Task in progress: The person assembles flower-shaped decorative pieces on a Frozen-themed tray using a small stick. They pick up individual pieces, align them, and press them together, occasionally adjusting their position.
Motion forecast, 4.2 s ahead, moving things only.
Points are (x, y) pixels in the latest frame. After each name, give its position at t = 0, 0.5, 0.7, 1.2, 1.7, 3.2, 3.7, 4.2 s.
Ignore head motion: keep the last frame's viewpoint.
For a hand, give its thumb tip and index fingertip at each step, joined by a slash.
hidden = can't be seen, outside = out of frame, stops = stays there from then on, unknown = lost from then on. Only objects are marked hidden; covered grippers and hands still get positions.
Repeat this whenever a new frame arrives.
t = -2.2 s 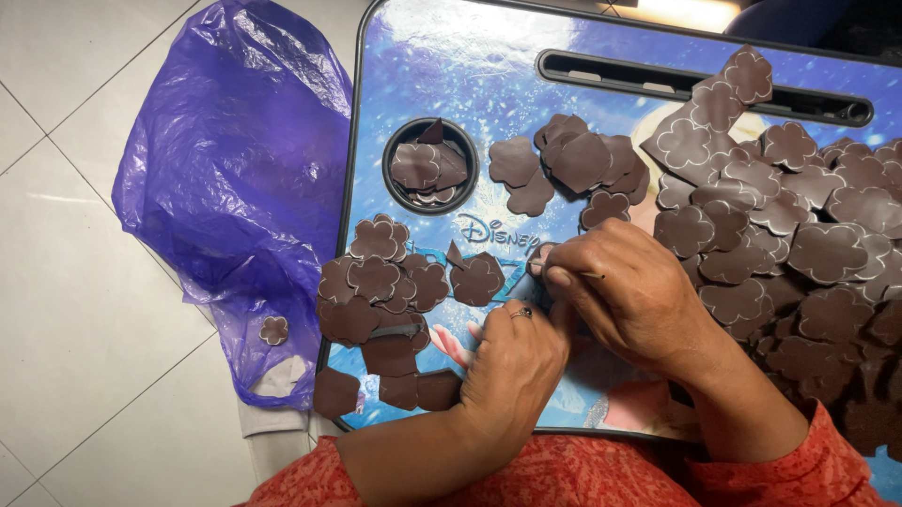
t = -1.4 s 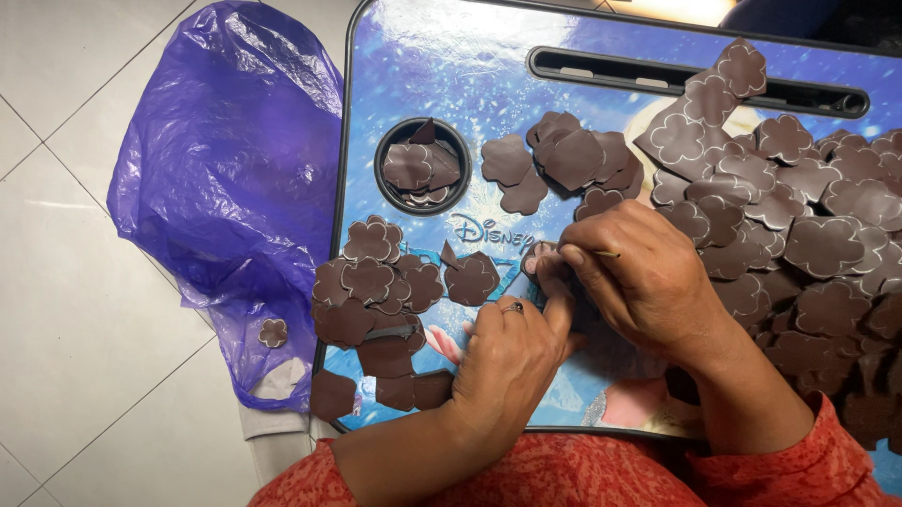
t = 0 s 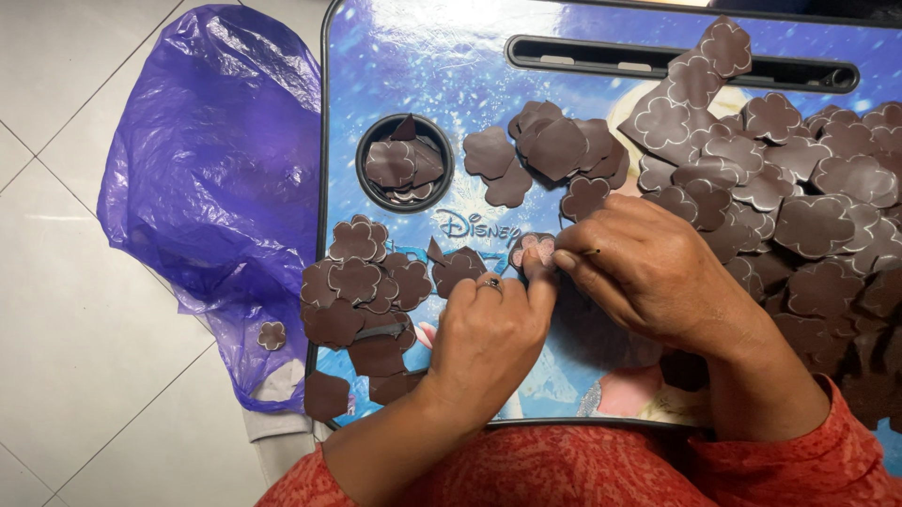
thin gold marking stick: (588, 252) (581, 262) (576, 266) (581, 271) (583, 271) (571, 276) stops
left hand: (525, 294)/(527, 264) (537, 278)/(534, 256) (530, 284)/(532, 258) (534, 274)/(523, 269) (529, 272)/(519, 267) (503, 334)/(497, 346) (514, 329)/(505, 348) (517, 329)/(507, 346)
right hand: (561, 264)/(566, 252) (560, 278)/(565, 263) (555, 279)/(561, 268) (556, 285)/(568, 274) (554, 286)/(562, 274) (542, 287)/(539, 276) (540, 293)/(530, 273) (541, 288)/(528, 270)

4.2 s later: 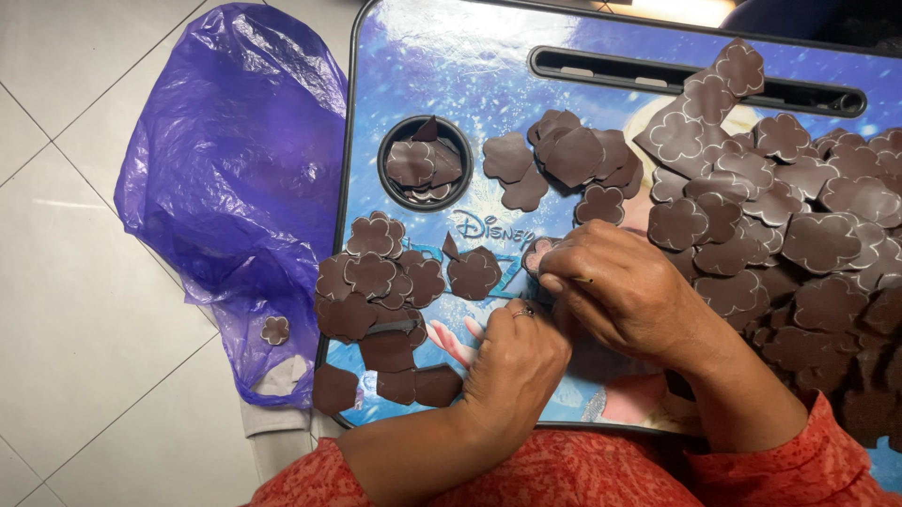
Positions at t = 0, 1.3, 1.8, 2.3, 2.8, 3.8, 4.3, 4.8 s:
thin gold marking stick: (581, 279) (574, 251) (675, 234) (595, 299) (577, 273) (577, 272) (566, 278) (569, 275)
brown leather piece: (537, 259) (534, 255) (639, 250) (675, 231) stops
rounded brown leather piece: (523, 189) (523, 189) (523, 189) (523, 189) (523, 189) (525, 198) (525, 221) (519, 218)
left hand: (527, 331)/(517, 347) (557, 267)/(548, 247) (559, 252)/(559, 233) (575, 291)/(571, 269) (569, 276)/(581, 249) (564, 266)/(559, 221) (562, 269)/(575, 229) (553, 265)/(571, 228)
right hand: (557, 289)/(547, 270) (578, 273)/(580, 247) (688, 252)/(699, 245) (606, 307)/(603, 254) (584, 274)/(606, 265) (581, 275)/(604, 265) (569, 276)/(601, 273) (572, 278)/(602, 270)

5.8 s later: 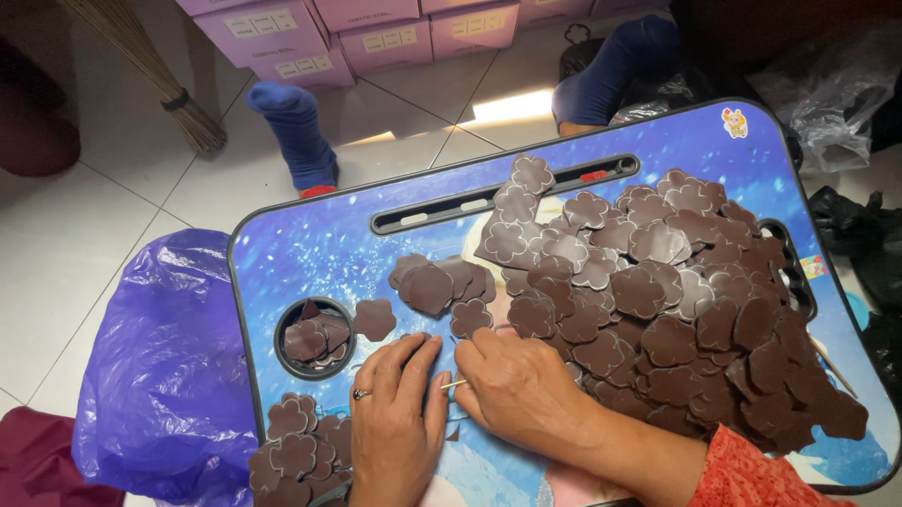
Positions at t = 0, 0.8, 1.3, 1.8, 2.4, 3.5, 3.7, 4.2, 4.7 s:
thin gold marking stick: (454, 384) (458, 417) (472, 337) (472, 337) hidden (440, 406) stops
brown flower piece with white outline: (471, 320) (471, 320) (466, 318) (461, 320) (444, 359) (402, 365) (402, 365) (402, 365) (418, 377)
plain brown flower piece: (374, 320) (374, 320) (374, 320) (374, 320) (374, 320) (374, 320) (374, 320) (363, 319) (389, 343)
left hand: (443, 377)/(432, 341) (431, 374)/(429, 342) (436, 373)/(427, 342) (436, 373)/(426, 340) (442, 380)/(426, 358) (203, 463)/(146, 433) (249, 432)/(187, 396) (392, 359)/(363, 323) (388, 359)/(377, 338)
right hand: (460, 383)/(477, 372) (444, 413)/(472, 390) (466, 341)/(477, 304) (467, 342)/(474, 299) (460, 365)/(465, 345) (440, 412)/(430, 358) (450, 394)/(442, 362) (471, 383)/(453, 362) (434, 392)/(437, 368)

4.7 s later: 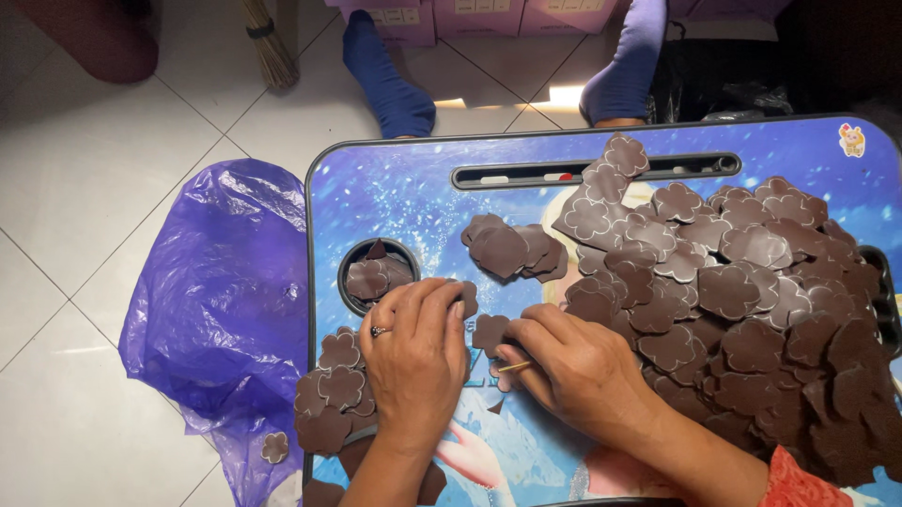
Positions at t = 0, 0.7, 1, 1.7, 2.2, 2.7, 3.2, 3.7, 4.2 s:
thin gold marking stick: (514, 368) (525, 369) (519, 391) (553, 329) (552, 333) (552, 335) (541, 337) (655, 387) hidden
brown flower piece with white outline: (492, 332) (543, 294) stops
plain brown flower piece: (459, 297) (489, 306) (490, 306) (503, 333) stops
left hand: (462, 311)/(455, 288) (485, 325)/(480, 290) (484, 323)/(471, 289) (479, 323)/(475, 293) (453, 312)/(463, 289) (473, 320)/(467, 291) (491, 329)/(486, 308) (536, 426)/(525, 412) (532, 345)/(523, 320)
right hand: (503, 352)/(511, 328) (518, 355)/(521, 325) (510, 389)/(518, 365) (547, 334)/(553, 308) (545, 335)/(552, 312) (548, 337)/(552, 313) (553, 343)/(561, 326) (646, 373)/(662, 353) outside

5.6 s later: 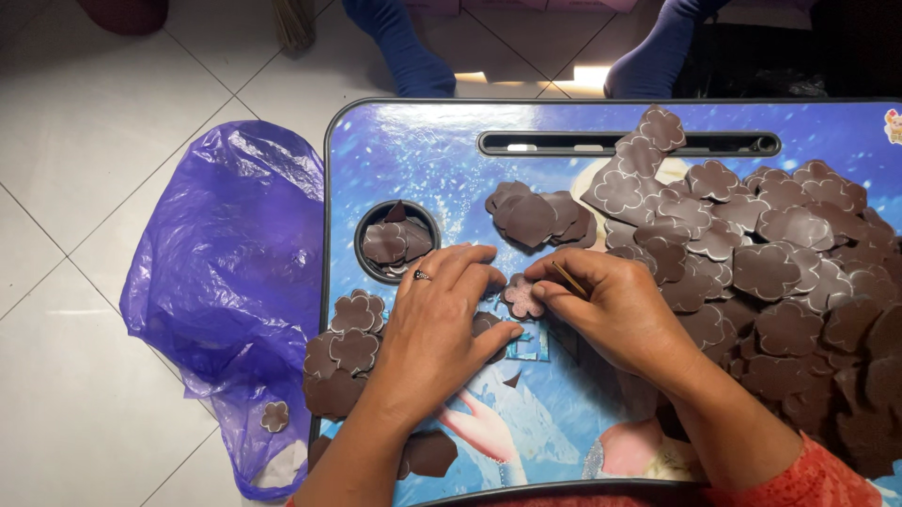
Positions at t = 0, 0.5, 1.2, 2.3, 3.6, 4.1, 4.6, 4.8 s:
thin gold marking stick: (569, 279) (559, 285) (564, 280) (563, 291) (558, 297) (559, 298) (562, 294) (564, 293)
left hand: (515, 333)/(497, 282) (490, 296)/(491, 282) (512, 302)/(495, 284) (496, 308)/(492, 286) (495, 308)/(491, 291) (496, 307)/(493, 292) (494, 309)/(494, 279) (509, 316)/(511, 284)
right hand: (540, 289)/(534, 269) (533, 287)/(527, 269) (541, 289)/(538, 268) (539, 319)/(538, 280) stops

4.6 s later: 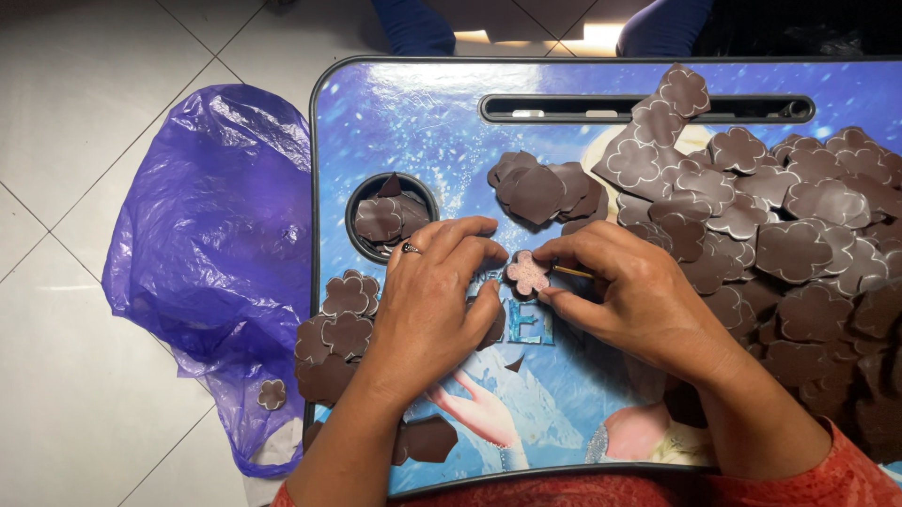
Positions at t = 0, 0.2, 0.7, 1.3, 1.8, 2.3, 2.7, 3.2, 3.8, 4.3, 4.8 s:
thin gold marking stick: (571, 270) (573, 269) (580, 262) (587, 253) (567, 258) (558, 268) (552, 269) (586, 257) (568, 269) stops
left hand: (499, 286)/(499, 254) (514, 294)/(517, 260) (529, 278)/(519, 262) (502, 286)/(501, 245) (500, 288)/(497, 244) (489, 287)/(497, 246) (508, 285)/(498, 241) (515, 290)/(505, 257) stops
right hand: (544, 295)/(540, 256) (546, 296)/(540, 256) (560, 278)/(555, 263) (548, 269)/(538, 248) (540, 267)/(527, 248) (537, 269)/(524, 249) (533, 271)/(523, 252) (565, 277)/(558, 246) (552, 298)/(543, 260) stops

